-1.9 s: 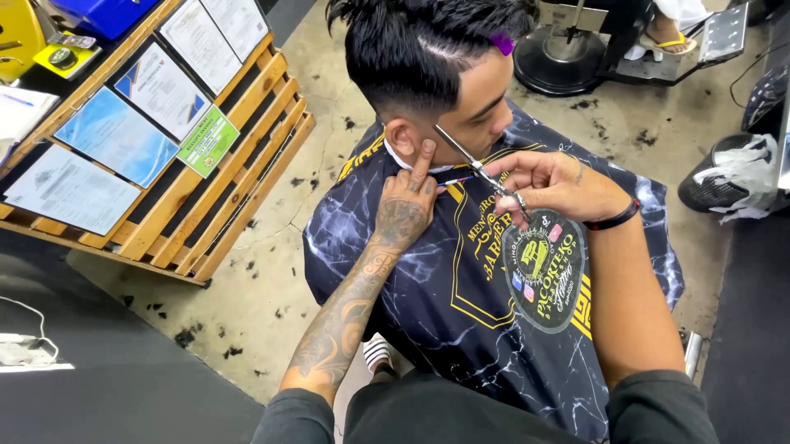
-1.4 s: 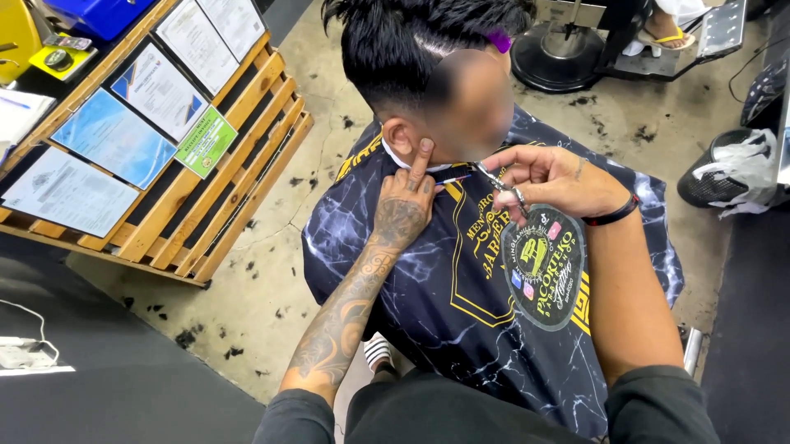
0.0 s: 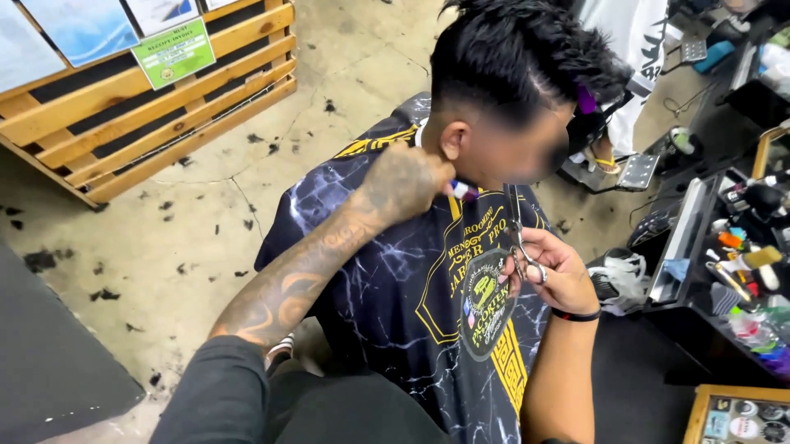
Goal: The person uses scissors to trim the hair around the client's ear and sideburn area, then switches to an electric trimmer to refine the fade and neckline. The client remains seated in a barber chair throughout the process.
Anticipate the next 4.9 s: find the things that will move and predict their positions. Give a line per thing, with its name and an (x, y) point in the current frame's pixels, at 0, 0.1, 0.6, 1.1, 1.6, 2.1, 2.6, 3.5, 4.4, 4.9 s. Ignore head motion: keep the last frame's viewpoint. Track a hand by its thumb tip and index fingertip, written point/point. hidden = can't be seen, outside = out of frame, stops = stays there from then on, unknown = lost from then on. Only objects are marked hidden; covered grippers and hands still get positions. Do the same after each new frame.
silver barber scissors: (518, 237) (514, 229) (505, 201) (508, 198) (507, 200) (508, 199) (508, 195) stops
small red, white and blue striped brush: (454, 187) (469, 205) (461, 204) stops
left hand: (451, 189)/(443, 178) (469, 206)/(457, 197) (456, 205)/(453, 190) (458, 206)/(448, 192) (459, 204)/(449, 193) (461, 202)/(446, 194) stops
right hand: (527, 273)/(515, 232) (524, 263)/(513, 225) (519, 238)/(507, 205) (518, 235)/(508, 202) (517, 236)/(508, 204) (519, 237)/(509, 203) (517, 231)/(508, 198) (523, 231)/(513, 199) (517, 231)/(508, 197) (518, 227)/(508, 195)

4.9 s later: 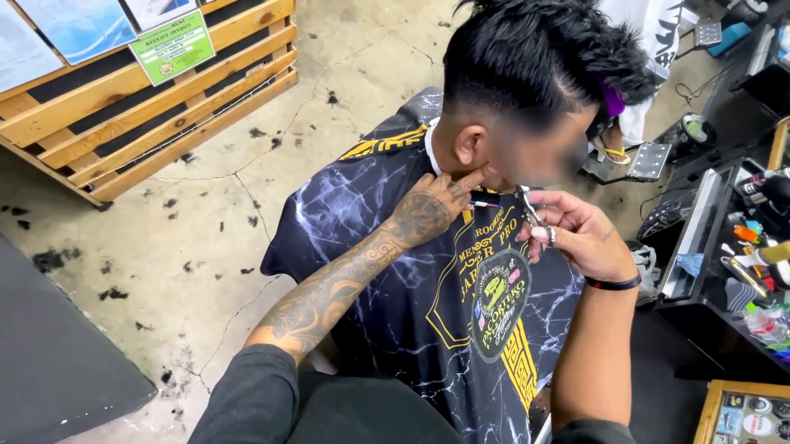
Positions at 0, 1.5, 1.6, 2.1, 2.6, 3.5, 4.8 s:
silver barber scissors: (527, 196) (517, 195) (517, 196) (518, 196) (522, 192) (519, 189) (531, 261)
small red, white and blue striped brush: (476, 203) (471, 202) (472, 203) (474, 203) (473, 203) (473, 204) (461, 130)
left hand: (477, 203)/(461, 193) (464, 209)/(457, 192) (466, 209)/(459, 191) (465, 210)/(461, 190) (466, 210)/(462, 191) (465, 210)/(462, 192) (451, 135)/(448, 125)
right hand: (535, 235)/(525, 199) (527, 234)/(517, 195) (528, 236)/(518, 197) (527, 234)/(517, 196) (533, 229)/(522, 191) (530, 226)/(520, 188) (539, 306)/(530, 262)

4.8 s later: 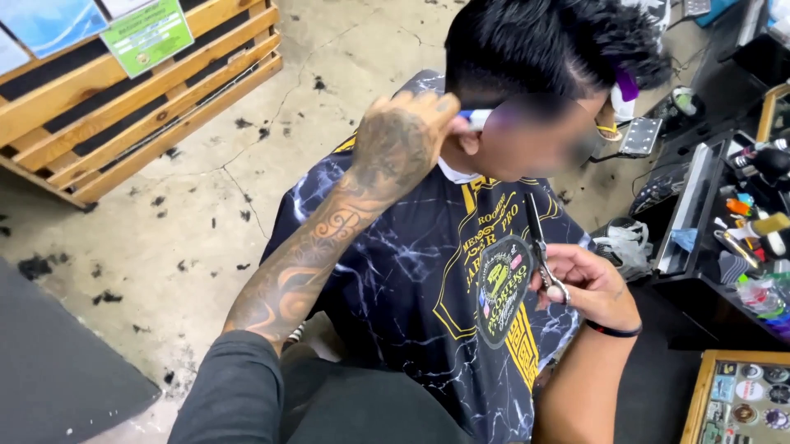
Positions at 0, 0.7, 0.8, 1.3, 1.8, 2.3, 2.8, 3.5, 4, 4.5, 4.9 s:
silver barber scissors: (541, 249) (524, 195) (524, 192) (521, 188) (520, 183) (525, 182) (523, 183) (521, 183) (522, 180) (520, 182) (538, 237)
small red, white and blue striped brush: (467, 118) (463, 182) (464, 182) (464, 182) (463, 182) (463, 184) (463, 185) (461, 184) (461, 186) (460, 186) (453, 145)
left hand: (457, 124)/(453, 114) (456, 171)/(445, 165) (455, 175)/(446, 166) (450, 171)/(447, 162) (451, 169)/(445, 165) (448, 171)/(444, 165) (450, 172)/(444, 165) (452, 176)/(443, 165) (451, 181)/(444, 167) (452, 179)/(444, 164) (454, 147)/(439, 130)
right hand: (550, 294)/(539, 250) (533, 237)/(523, 195) (531, 233)/(522, 190) (530, 230)/(521, 188) (528, 226)/(519, 184) (533, 223)/(523, 180) (530, 222)/(521, 180) (530, 224)/(520, 181) (530, 220)/(520, 177) (529, 219)/(518, 178) (541, 283)/(538, 238)

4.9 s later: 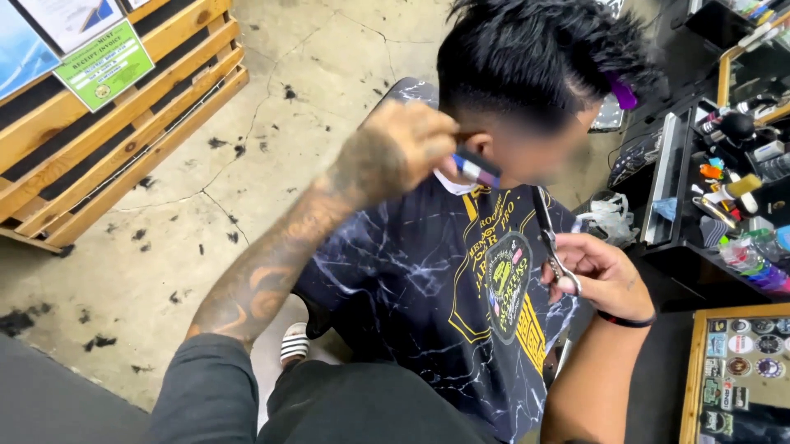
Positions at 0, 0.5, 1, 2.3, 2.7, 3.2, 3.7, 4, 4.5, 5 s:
silver barber scissors: (551, 242) (554, 245) (534, 209) (520, 190) (517, 193) (518, 190) (521, 188) (521, 189) (517, 191) (519, 267)
small red, white and blue striped brush: (464, 165) (461, 153) (472, 205) (483, 200) (481, 201) (480, 201) (482, 197) (480, 195) (481, 202) (470, 112)
left hand: (466, 168)/(448, 151) (457, 146)/(434, 141) (480, 202)/(460, 185) (476, 186)/(474, 174) (469, 186)/(476, 168) (468, 186)/(476, 168) (469, 186)/(475, 168) (468, 185)/(474, 167) (469, 187)/(475, 172) (469, 107)/(444, 100)
right hand: (560, 286)/(551, 242) (561, 294)/(553, 250) (546, 258)/(533, 208) (529, 237)/(520, 192) (526, 238)/(518, 195) (526, 237)/(518, 194) (531, 235)/(524, 192) (530, 235)/(523, 193) (526, 241)/(519, 195) (533, 318)/(522, 270)

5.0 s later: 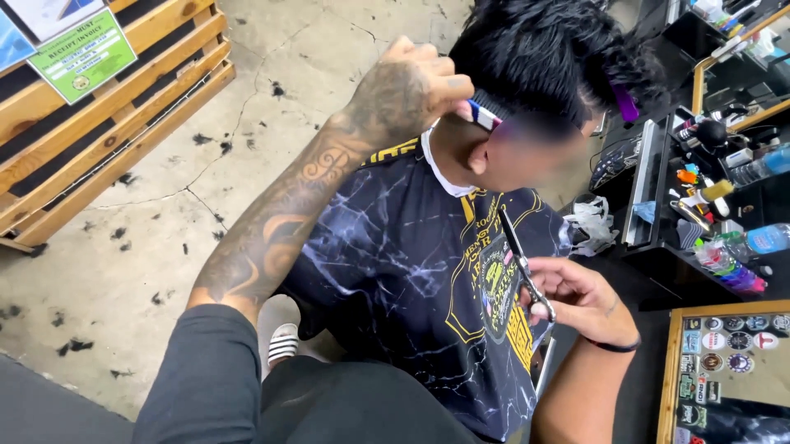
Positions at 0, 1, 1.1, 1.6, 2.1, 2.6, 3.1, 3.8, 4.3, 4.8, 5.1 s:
silver barber scissors: (522, 264) (547, 245) (538, 241) (518, 200) (518, 191) stops
small red, white and blue striped brush: (476, 112) (496, 166) (482, 110) (439, 112) stops
left hand: (475, 107)/(451, 99) (489, 171)/(464, 166) (514, 133)/(480, 137) (500, 136)/(466, 130) (493, 135)/(465, 134) (493, 134)/(465, 134) (489, 137)/(462, 133) (491, 133)/(463, 132) (487, 131)/(457, 128) stops
right hand: (536, 313)/(525, 266) (545, 293)/(544, 246) (539, 285)/(536, 238) (525, 241)/(518, 203) (528, 235)/(520, 197) (528, 236)/(520, 198) stops

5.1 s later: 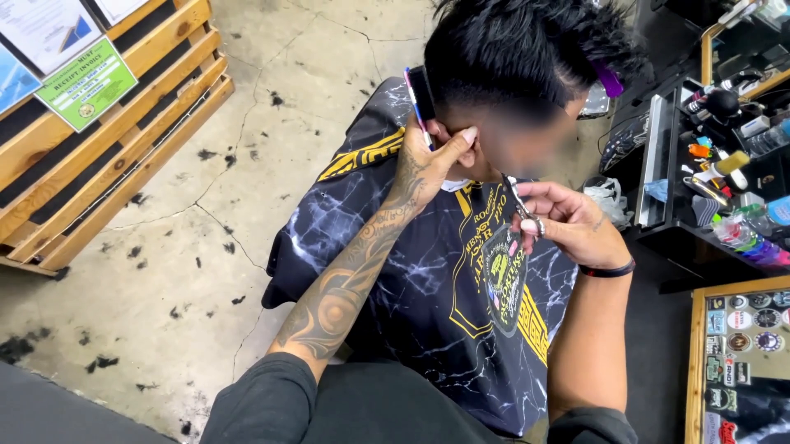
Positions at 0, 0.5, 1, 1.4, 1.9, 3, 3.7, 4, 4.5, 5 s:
silver barber scissors: (512, 186) (514, 185) (517, 185) (513, 183) (513, 183) (517, 180) (509, 261) (525, 263) (518, 205) (513, 191)
small red, white and blue striped brush: (420, 110) (419, 108) (419, 108) (418, 108) (419, 109) (419, 108) (492, 110) (488, 117) (481, 212) (480, 208)
left hand: (468, 126)/(438, 125) (474, 123)/(439, 121) (474, 126)/(442, 125) (472, 125)/(440, 124) (475, 126)/(442, 125) (474, 128)/(442, 125) (490, 106)/(465, 99) (480, 115)/(464, 111) (480, 190)/(478, 179) (476, 193)/(475, 182)
right hand: (526, 228)/(513, 191) (528, 228)/(514, 190) (528, 226)/(514, 186) (526, 226)/(512, 188) (527, 228)/(513, 190) (531, 223)/(517, 186) (527, 301)/(512, 265) (539, 302)/(528, 264) (527, 250)/(518, 210) (521, 232)/(512, 194)

